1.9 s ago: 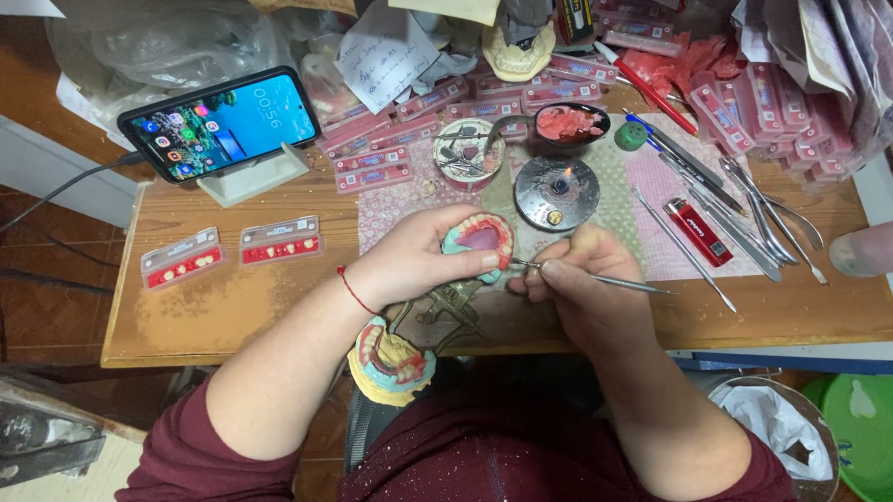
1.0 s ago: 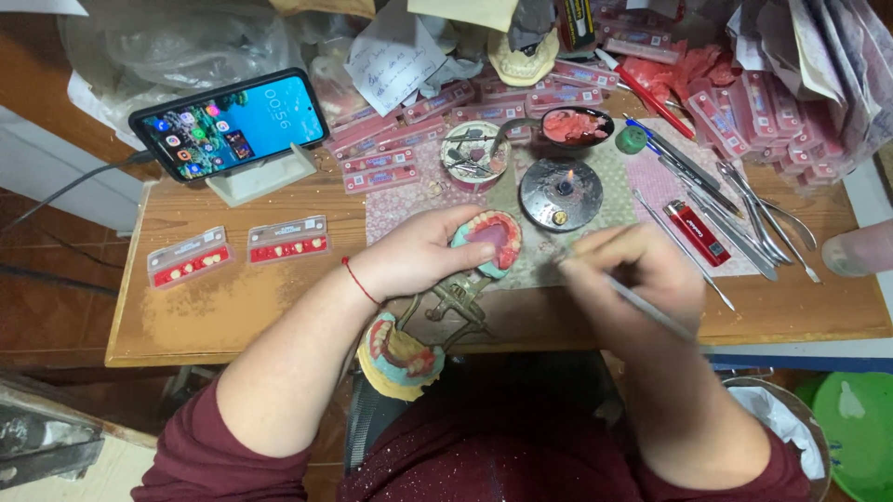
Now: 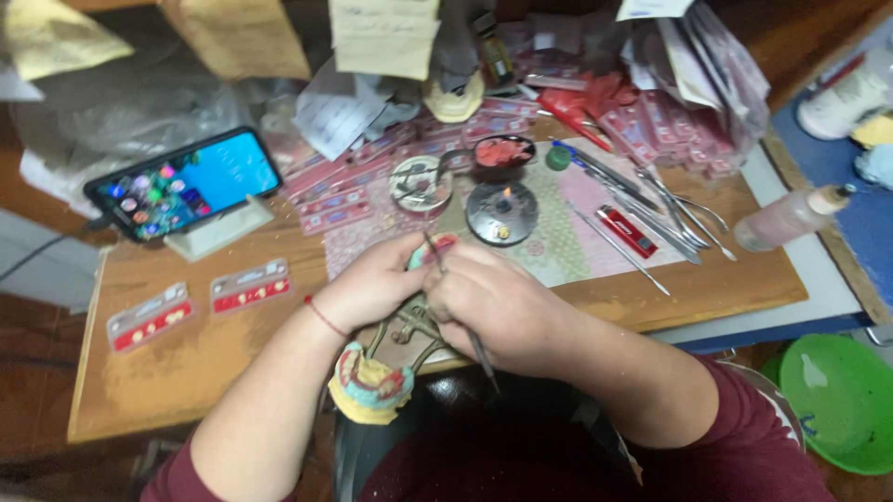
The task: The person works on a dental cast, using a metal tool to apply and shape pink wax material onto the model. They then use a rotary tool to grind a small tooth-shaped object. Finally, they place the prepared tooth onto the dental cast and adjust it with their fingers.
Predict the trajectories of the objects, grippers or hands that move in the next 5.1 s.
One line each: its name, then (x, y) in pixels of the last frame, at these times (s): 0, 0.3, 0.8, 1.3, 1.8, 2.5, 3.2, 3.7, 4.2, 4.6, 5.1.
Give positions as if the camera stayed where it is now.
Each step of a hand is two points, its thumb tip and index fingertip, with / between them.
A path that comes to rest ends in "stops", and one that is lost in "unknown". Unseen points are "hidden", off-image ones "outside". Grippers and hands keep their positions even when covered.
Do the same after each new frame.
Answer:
metal wax spatula: (462, 315) (607, 187) (610, 78) (635, 77) (573, 234) (538, 284) (534, 296) (527, 304) (519, 311) (512, 314) (486, 279)
right hand: (439, 320)/(449, 311) (558, 182)/(587, 157) (592, 81)/(610, 64) (612, 87)/(607, 73) (567, 218)/(541, 209) (503, 271)/(524, 273) (492, 286)/(516, 283) (484, 288)/(506, 288) (475, 286)/(495, 295) (473, 296)/(495, 299) (451, 282)/(459, 266)

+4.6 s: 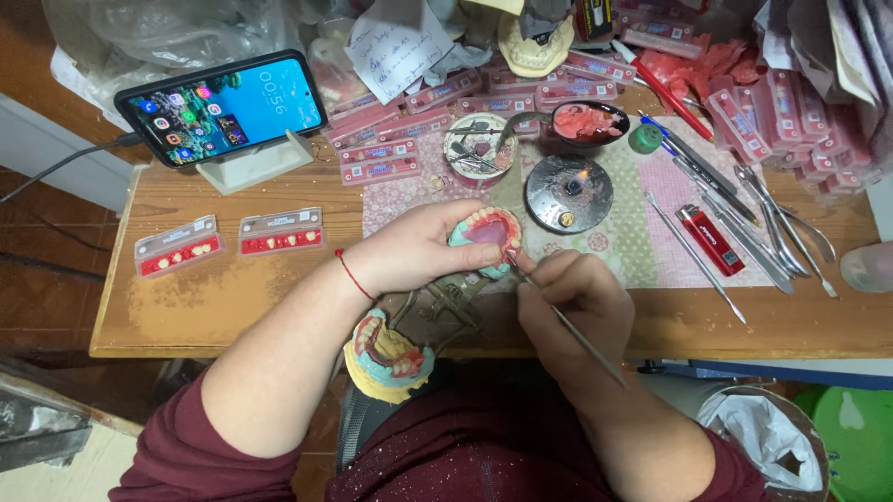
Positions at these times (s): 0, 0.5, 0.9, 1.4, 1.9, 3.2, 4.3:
hinged articulator with dental casts: (435, 300) (430, 303) (428, 307) (433, 311) (430, 308) (440, 264) (326, 179)
metal wax spatula: (565, 319) (570, 272) (539, 274) (515, 279) (708, 144) (646, 238) (652, 235)
left hand: (497, 254)/(511, 234) (484, 250)/(502, 235) (478, 254)/(496, 239) (485, 255)/(490, 241) (484, 259)/(502, 234) (451, 197)/(461, 173) (281, 99)/(265, 75)
right hand: (522, 289)/(549, 298) (505, 274)/(519, 259) (498, 284)/(480, 267) (465, 277)/(446, 254) (627, 121)/(682, 119) (657, 236)/(662, 222) (465, 394)/(464, 319)

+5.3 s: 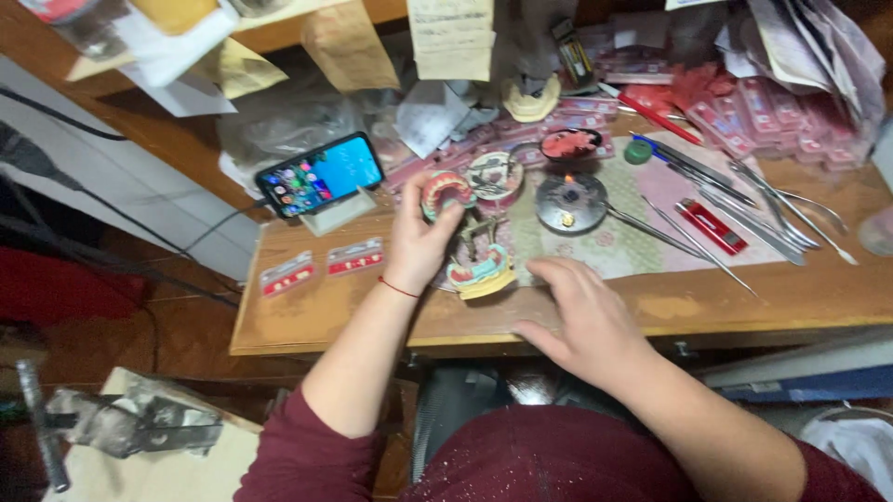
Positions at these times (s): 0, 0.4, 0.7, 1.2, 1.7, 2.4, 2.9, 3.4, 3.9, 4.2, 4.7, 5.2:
hinged articulator with dental casts: (467, 240) (471, 241) (465, 254) (416, 272) stops
red card of denture teeth: (287, 275) (287, 275) (287, 275) (287, 275) (271, 295) (289, 303) (286, 303) (291, 299) (289, 300) (264, 302) stops
red card of denture teeth: (356, 257) (356, 257) (356, 257) (356, 257) (341, 270) (327, 252) stops
small artificial tooth: hidden hidden hidden hidden hidden hidden hidden hidden hidden (279, 388) (326, 486) hidden
left hand: (459, 208)/(440, 179) (475, 221)/(455, 178) (475, 245)/(459, 198) (317, 328)/(319, 324) (237, 309)/(230, 291) (284, 314)/(276, 313) (270, 313)/(272, 304) (297, 316)/(288, 308) (288, 313)/(281, 306) (268, 398)/(256, 391) outside/(305, 498) outside
right hand: (524, 325)/(539, 265) (495, 300)/(522, 233) (501, 306)/(527, 239) (452, 399)/(460, 381) (306, 379)/(301, 297) (297, 385)/(281, 307) (303, 379)/(290, 301) (307, 374)/(297, 298) (299, 382)/(296, 300) (296, 394)/(302, 398) (340, 474)/(349, 487) (328, 459)/(266, 478)

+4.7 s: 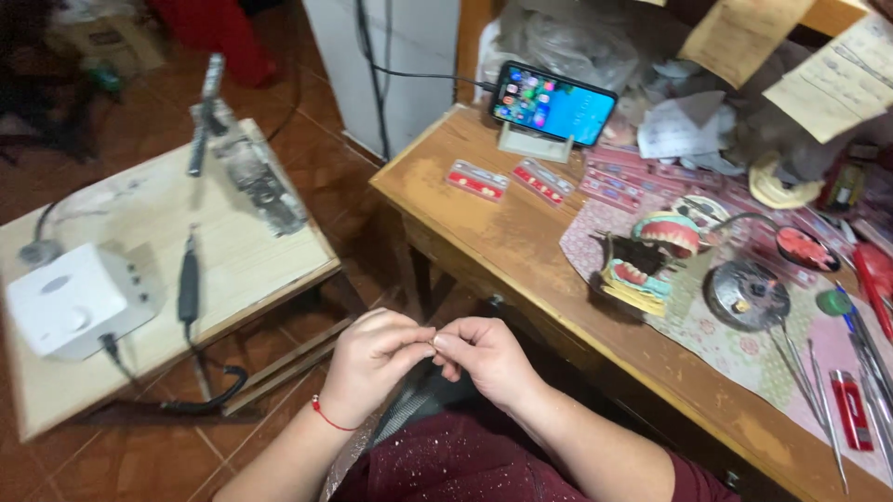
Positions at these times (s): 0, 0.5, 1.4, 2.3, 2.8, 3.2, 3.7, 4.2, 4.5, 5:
small artificial tooth: (433, 339) hidden hidden hidden hidden (261, 336) (234, 313) (245, 318) (249, 323) (262, 330)
corded rotary handpiece: (188, 283) (188, 283) (312, 272) (302, 319) (313, 333) (316, 333) (322, 313) (321, 313) (330, 316) (330, 324)
left hand: (430, 350)/(426, 335) (249, 271)/(248, 270) (202, 301)/(207, 298) (242, 316)/(237, 304) (256, 335)/(247, 318) (256, 340)/(249, 324) (234, 315)/(224, 307) (251, 323)/(236, 310) (254, 327)/(239, 316) (263, 333)/(255, 326)
right hand: (439, 338)/(434, 353) (417, 318)/(368, 291) (295, 245)/(299, 258) (253, 309)/(256, 321) (268, 329)/(273, 332) (272, 333)/(277, 336) (268, 317)/(279, 307) (263, 337)/(292, 325) (276, 338)/(305, 328) (278, 348)/(308, 336)

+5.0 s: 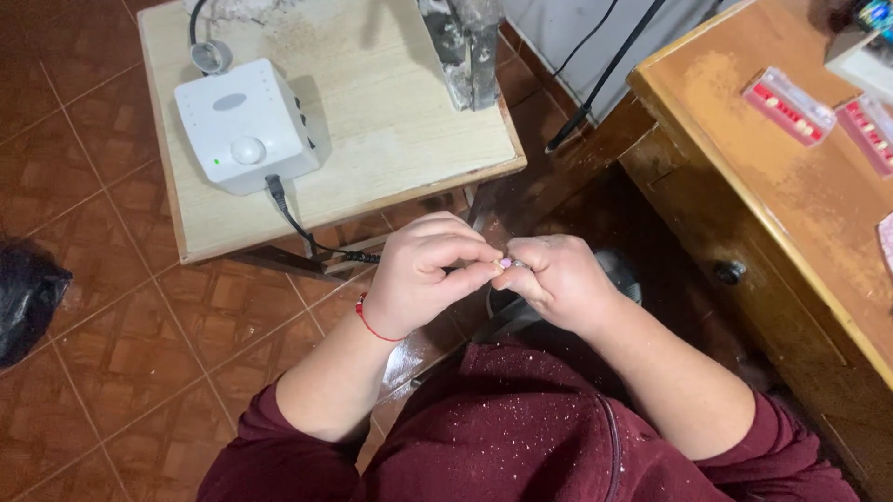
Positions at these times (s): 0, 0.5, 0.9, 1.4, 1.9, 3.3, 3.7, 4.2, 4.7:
right hand: (491, 282)/(511, 273) (488, 280)/(521, 274) (488, 280)/(520, 274) (488, 283)/(519, 275) (489, 280)/(524, 273) (493, 288)/(530, 274) (495, 286)/(530, 274) (494, 282)/(531, 272) (494, 282)/(523, 273)

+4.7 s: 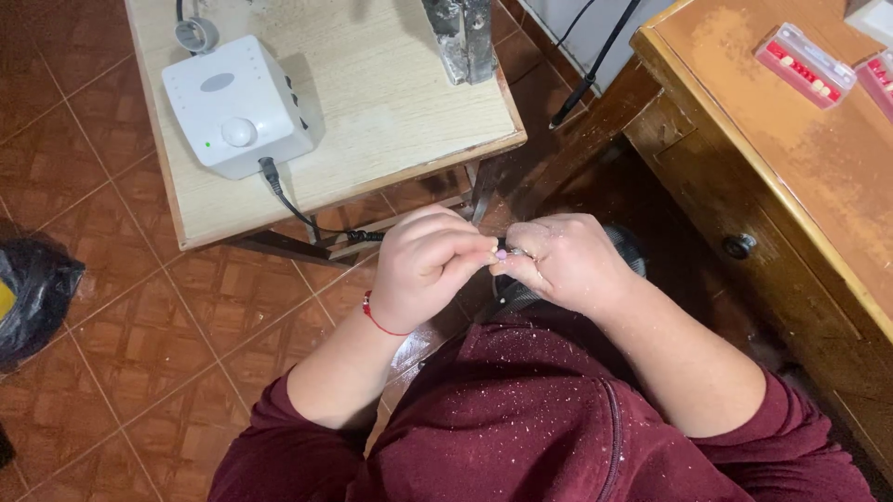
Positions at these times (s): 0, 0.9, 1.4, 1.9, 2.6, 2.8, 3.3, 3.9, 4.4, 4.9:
corded rotary handpiece: (541, 258) (545, 260) (555, 254) (548, 252) (578, 249) (577, 244) (577, 214) (359, 106) (385, 117) hidden
left hand: (493, 255)/(487, 246) (496, 262)/(493, 246) (496, 250)/(490, 233) (499, 260)/(500, 237) (431, 186)/(415, 181) (331, 143)/(331, 143) (472, 232)/(467, 234) (384, 144)/(379, 144) (476, 119)/(463, 129) outside
right hand: (491, 268)/(521, 258) (492, 272)/(523, 265) (504, 249)/(517, 250) (499, 248)/(506, 258) (528, 220)/(550, 206) (525, 221)/(548, 200) (509, 185)/(551, 172) (535, 221)/(563, 150) (746, 342)/(776, 302) outside

